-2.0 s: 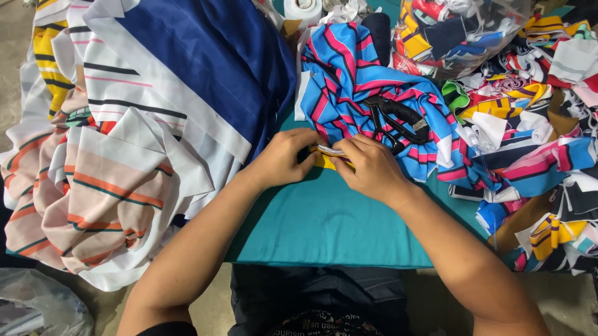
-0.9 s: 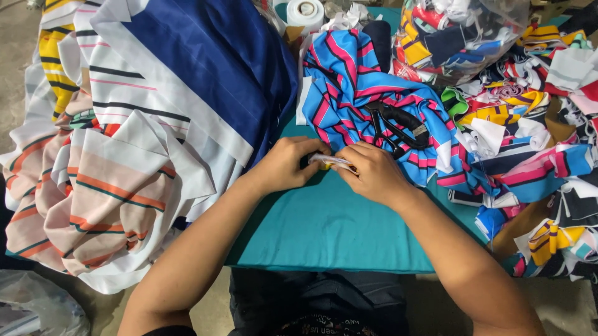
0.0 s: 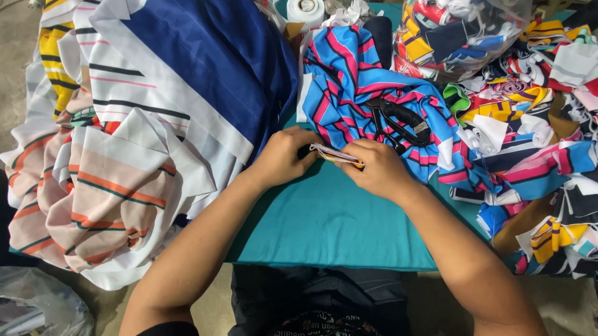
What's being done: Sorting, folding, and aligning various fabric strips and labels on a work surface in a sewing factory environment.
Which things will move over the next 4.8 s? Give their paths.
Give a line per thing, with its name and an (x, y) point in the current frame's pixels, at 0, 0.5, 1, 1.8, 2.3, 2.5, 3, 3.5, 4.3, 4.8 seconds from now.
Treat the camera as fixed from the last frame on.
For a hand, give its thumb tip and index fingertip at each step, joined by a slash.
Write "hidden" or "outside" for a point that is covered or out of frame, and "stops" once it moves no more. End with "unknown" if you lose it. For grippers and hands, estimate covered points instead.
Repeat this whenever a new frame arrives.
yellow fabric strip with purple stripe: (336, 156) (342, 145) (341, 161) (335, 181) (334, 172) (333, 159) (337, 157) (338, 162) (334, 159) (333, 160)
left hand: (319, 152)/(322, 149) (326, 153)/(327, 147) (327, 174)/(337, 155) (337, 175)/(341, 178) (335, 161)/(343, 156) (332, 151)/(338, 144) (332, 157)/(335, 145) (329, 151)/(335, 153) (323, 152)/(333, 140) (325, 161)/(334, 141)
right hand: (341, 162)/(343, 159) (356, 140)/(353, 139) (351, 147)/(350, 146) (343, 165)/(340, 165) (347, 153)/(340, 150) (339, 157)/(334, 151) (338, 154)/(337, 149) (350, 154)/(340, 149) (349, 155)/(339, 148) (343, 158)/(340, 142)

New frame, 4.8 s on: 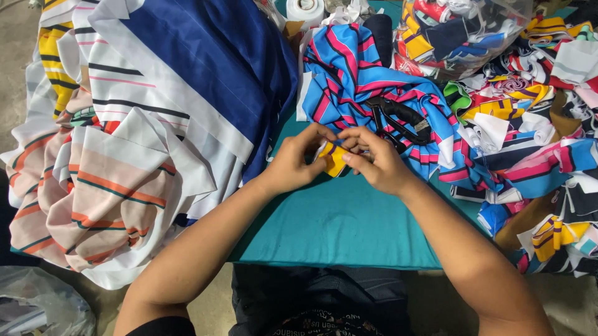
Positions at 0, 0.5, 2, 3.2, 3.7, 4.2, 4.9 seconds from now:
left hand: (325, 158)/(334, 139) (334, 154)/(336, 147) (334, 155)/(333, 151) (338, 162)/(339, 140) (331, 158)/(335, 149) (330, 155)/(334, 144) (322, 166)/(332, 155)
right hand: (344, 156)/(340, 139) (345, 149)/(342, 142) (342, 158)/(340, 147) (344, 154)/(341, 144) (343, 162)/(337, 147) (347, 157)/(337, 144) (335, 165)/(333, 160)

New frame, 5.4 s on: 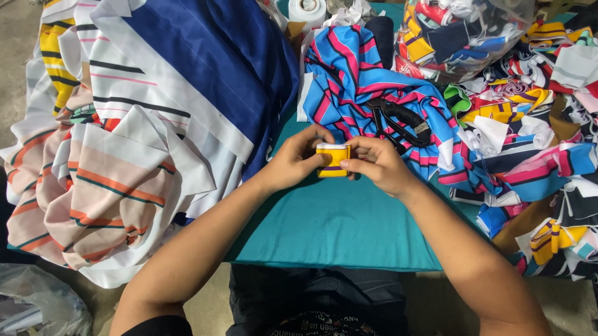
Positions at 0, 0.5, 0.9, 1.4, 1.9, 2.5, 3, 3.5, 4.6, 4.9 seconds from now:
yellow fabric strip with purple stripe: (333, 161) (335, 158) (333, 158) (334, 148) (337, 147) (369, 117) (404, 94) hidden hidden hidden
left hand: (327, 156)/(338, 142) (332, 158)/(340, 147) (327, 155)/(334, 130) (340, 161)/(339, 139) (336, 156)/(337, 140) (367, 124)/(364, 119) (360, 131)/(363, 129) (361, 135)/(363, 137) (402, 136)/(402, 131) (483, 147)/(496, 136)
right hand: (340, 162)/(337, 157) (339, 162)/(337, 160) (337, 165)/(335, 167) (340, 156)/(341, 149) (344, 152)/(344, 138) (377, 126)/(380, 114) (408, 107)/(429, 98) unknown

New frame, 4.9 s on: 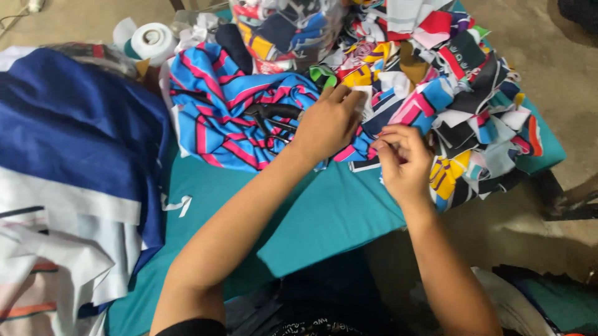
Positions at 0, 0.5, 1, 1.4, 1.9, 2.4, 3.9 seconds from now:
black and white fabric strip: (363, 101) (343, 129) (215, 168) (212, 193) (210, 192) (223, 188) (228, 193)
left hand: (355, 116)/(360, 102) (348, 135)/(341, 132) (221, 157)/(208, 183) (215, 173)/(207, 193) (211, 173)/(200, 197) (207, 171)/(198, 173) (218, 183)/(209, 156)
right hand: (380, 140)/(383, 129) (368, 141)/(367, 133) (364, 142)/(363, 139) (337, 154)/(334, 139) (212, 196)/(196, 170) (226, 173)/(225, 179) (236, 164)/(218, 164)

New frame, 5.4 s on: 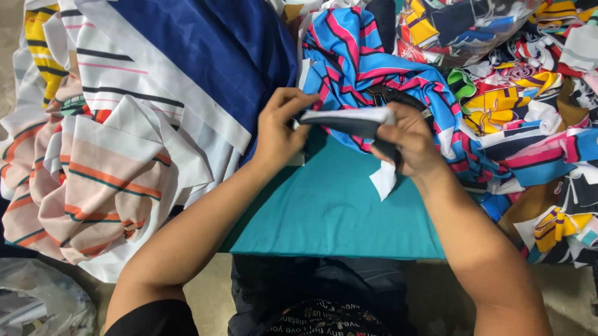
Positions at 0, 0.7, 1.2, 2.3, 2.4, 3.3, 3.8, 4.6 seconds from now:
black and white fabric strip: (348, 121) (352, 134) (374, 101) (332, 132) (332, 135) (319, 143) (305, 118) (332, 115)
left hand: (310, 114)/(319, 100) (342, 158)/(341, 144) (343, 149)/(333, 148) (335, 136)/(335, 98) (341, 147)/(339, 104) (346, 174)/(322, 103) (311, 115)/(271, 74) (333, 125)/(338, 97)
right hand: (377, 127)/(376, 121) (368, 147)/(354, 140) (391, 109)/(380, 93) (327, 157)/(328, 151) (328, 159)/(325, 137) (345, 131)/(343, 123) (367, 135)/(358, 136) (356, 124)/(346, 109)

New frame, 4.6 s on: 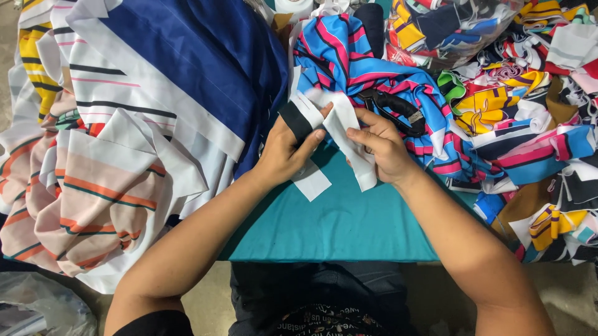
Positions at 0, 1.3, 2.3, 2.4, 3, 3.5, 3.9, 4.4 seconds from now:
black and white fabric strip: (322, 121) (320, 141) (317, 138) (317, 138) (310, 141) (336, 135) (339, 129) (323, 144)
left hand: (324, 132)/(327, 104) (319, 134)/(322, 115) (310, 127)/(290, 138) (306, 126)/(285, 135) (315, 198)/(307, 186) (331, 136)/(327, 140) (322, 121)/(322, 135) (324, 135)/(327, 114)
right hand: (347, 130)/(336, 116) (332, 149)/(325, 133) (350, 124)/(344, 123) (351, 122)/(346, 124) (345, 128)/(344, 125) (345, 131)/(344, 128) (363, 118)/(359, 115) (340, 149)/(336, 139)

